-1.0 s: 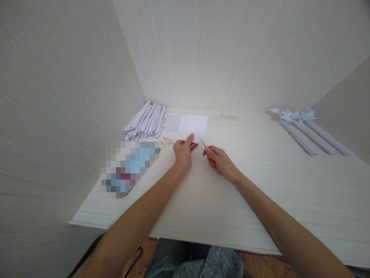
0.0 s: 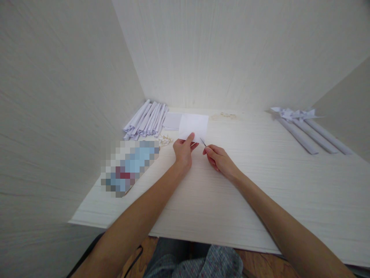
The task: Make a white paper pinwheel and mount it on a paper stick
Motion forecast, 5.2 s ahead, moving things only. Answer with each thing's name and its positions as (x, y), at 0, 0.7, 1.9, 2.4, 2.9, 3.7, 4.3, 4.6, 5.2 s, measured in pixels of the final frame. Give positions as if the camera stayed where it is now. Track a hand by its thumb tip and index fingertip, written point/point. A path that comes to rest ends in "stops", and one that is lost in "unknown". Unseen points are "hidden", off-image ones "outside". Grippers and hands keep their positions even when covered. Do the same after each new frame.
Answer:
white paper square: (193, 127) (194, 127) (196, 128) (197, 127) (198, 128) (201, 130) (203, 131) stops
left hand: (194, 132)/(190, 138) (195, 132)/(190, 138) (197, 133)/(193, 137) (198, 134)/(194, 137) (200, 135)/(196, 137) (202, 136)/(198, 137) (204, 137)/(201, 137) stops

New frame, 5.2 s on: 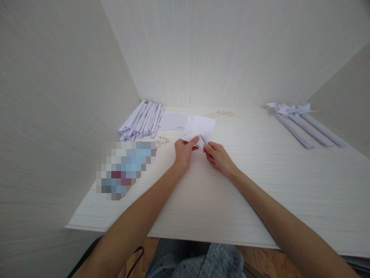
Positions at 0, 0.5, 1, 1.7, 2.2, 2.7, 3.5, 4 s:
white paper square: (199, 130) (199, 129) (199, 129) (192, 130) (199, 129) (199, 130) (188, 125) (189, 125)
small metal scissors: (206, 143) (206, 143) (206, 143) (216, 144) (213, 143) (213, 143) (207, 142) (205, 143)
left hand: (200, 137)/(197, 136) (200, 137)/(198, 136) (199, 135)/(195, 136) (188, 132)/(186, 132) (200, 134)/(196, 134) (201, 136)/(199, 138) (191, 131)/(187, 131) (191, 131)/(188, 131)
right hand: (202, 144)/(205, 152) (203, 145)/(206, 152) (203, 145)/(204, 152) (213, 138)/(209, 145) (210, 139)/(204, 144) (211, 139)/(205, 144) (205, 143)/(202, 149) (203, 145)/(201, 151)

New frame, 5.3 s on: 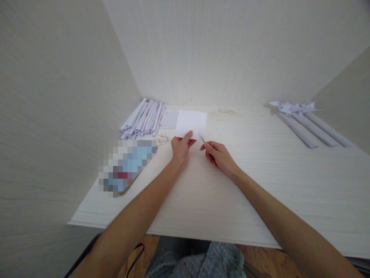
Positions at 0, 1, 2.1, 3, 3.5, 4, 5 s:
white paper square: (191, 124) (192, 124) (192, 125) (194, 126) (196, 126) (197, 126) (200, 127)
left hand: (193, 131)/(190, 130) (193, 131)/(190, 131) (194, 131)/(190, 131) (196, 132)/(193, 132) (198, 133)/(194, 132) (199, 134)/(195, 133) (201, 135)/(198, 134)

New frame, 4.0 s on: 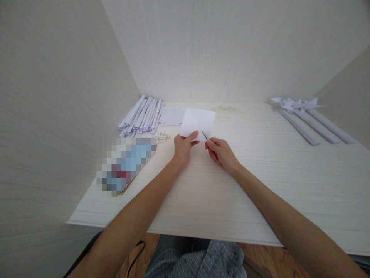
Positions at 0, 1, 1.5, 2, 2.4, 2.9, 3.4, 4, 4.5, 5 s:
white paper square: (198, 124) (201, 124) (201, 124) (201, 124) (201, 125) (187, 126) (198, 126) (198, 124) (191, 121) (191, 117)
small metal scissors: (208, 139) (208, 138) (208, 138) (208, 137) (208, 138) (208, 138) (216, 141) (213, 137) stops
left hand: (199, 131)/(195, 130) (202, 133)/(199, 131) (201, 132)/(199, 131) (201, 132)/(199, 131) (201, 132)/(199, 132) (190, 129)/(185, 126) (193, 129)/(191, 129) (200, 131)/(196, 130) (193, 125)/(193, 133) (196, 128)/(192, 133)
right hand: (206, 141)/(206, 149) (206, 139)/(206, 148) (206, 138)/(206, 147) (206, 138)/(206, 147) (205, 139)/(207, 148) (206, 139)/(205, 148) (213, 134)/(210, 142) (210, 136)/(205, 140) (210, 137)/(205, 144) (208, 137)/(204, 144)

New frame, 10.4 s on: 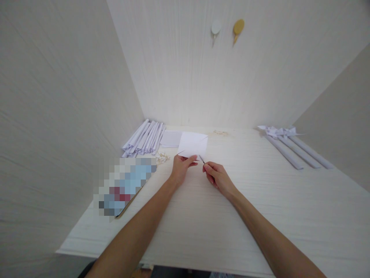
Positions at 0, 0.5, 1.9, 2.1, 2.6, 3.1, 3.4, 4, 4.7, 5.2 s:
white paper square: (193, 144) (192, 145) (195, 147) (196, 146) (198, 147) (198, 147) (199, 148) (199, 148) (189, 145) (196, 150)
small metal scissors: (205, 164) (205, 164) (206, 162) (206, 163) (206, 163) (206, 162) (206, 162) (206, 162) (207, 162) (217, 160)
left hand: (199, 156)/(196, 153) (199, 156)/(197, 154) (202, 159)/(199, 155) (202, 159)/(199, 155) (203, 160)/(200, 157) (203, 160)/(201, 158) (203, 161)/(201, 158) (204, 161)/(201, 158) (197, 156)/(195, 153) (202, 162)/(201, 160)
right hand: (204, 165)/(203, 172) (203, 164)/(203, 172) (204, 164)/(204, 172) (204, 164)/(204, 172) (204, 163)/(204, 172) (204, 163)/(204, 172) (204, 163)/(204, 171) (204, 164)/(204, 172) (205, 163)/(203, 168) (207, 161)/(210, 166)

